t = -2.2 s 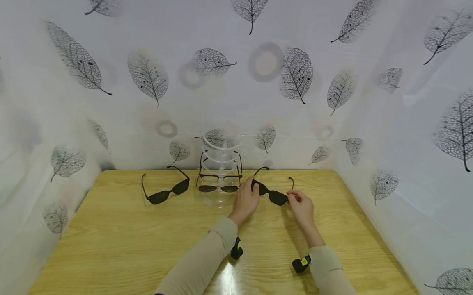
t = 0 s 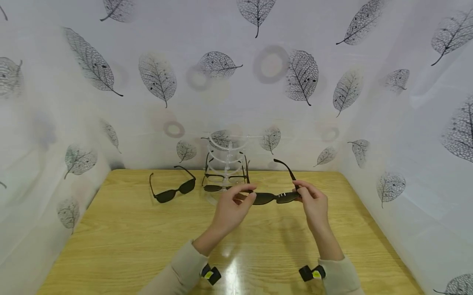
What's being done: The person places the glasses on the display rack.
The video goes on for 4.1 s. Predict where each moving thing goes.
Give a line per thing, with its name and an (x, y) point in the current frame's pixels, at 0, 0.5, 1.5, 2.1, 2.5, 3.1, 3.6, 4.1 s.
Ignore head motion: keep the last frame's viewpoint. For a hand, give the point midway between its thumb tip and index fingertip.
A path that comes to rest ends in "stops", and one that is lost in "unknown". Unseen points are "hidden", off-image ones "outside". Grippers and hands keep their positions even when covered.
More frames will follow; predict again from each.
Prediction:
black thick-framed sunglasses: (276, 197) (267, 198) (243, 187) (235, 178) (232, 174) (230, 169) (229, 164) (228, 164)
left hand: (257, 192) (246, 195) (220, 182) (211, 171) (209, 166) (208, 159) (208, 154) (207, 153)
right hand: (297, 185) (289, 184) (266, 176) (257, 168) (255, 164) (252, 160) (250, 156) (249, 156)

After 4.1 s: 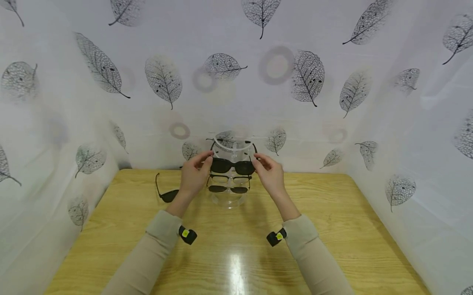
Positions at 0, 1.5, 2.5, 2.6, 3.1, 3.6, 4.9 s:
left hand: (212, 155) (212, 155) (213, 158) (213, 158) (213, 158) (201, 161) (152, 188)
right hand: (254, 157) (253, 158) (255, 159) (254, 159) (256, 158) (261, 156) (188, 188)

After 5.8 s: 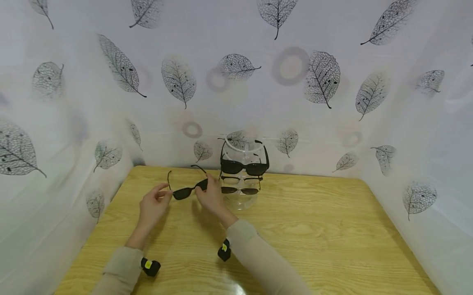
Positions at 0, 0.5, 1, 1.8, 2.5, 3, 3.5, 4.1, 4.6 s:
black slim-framed sunglasses: (193, 188) (193, 188) (186, 191) (176, 191) (179, 177) (198, 164) (224, 155) (245, 153) (247, 153)
left hand: (169, 188) (172, 187) (167, 189) (154, 185) (153, 172) (171, 157) (199, 146) (224, 142) (227, 143)
right hand: (201, 179) (203, 179) (199, 181) (192, 180) (201, 166) (222, 152) (249, 145) (268, 144) (269, 144)

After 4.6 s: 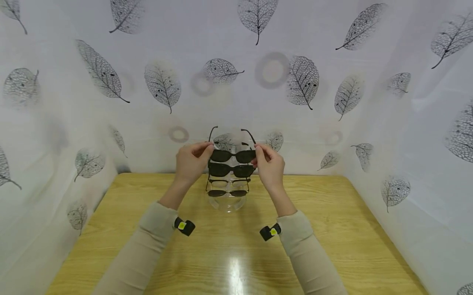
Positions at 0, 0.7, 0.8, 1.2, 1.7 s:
left hand: (213, 145) (214, 147) (213, 147) (198, 148) (182, 161)
right hand: (255, 146) (255, 148) (255, 148) (266, 147) (270, 159)

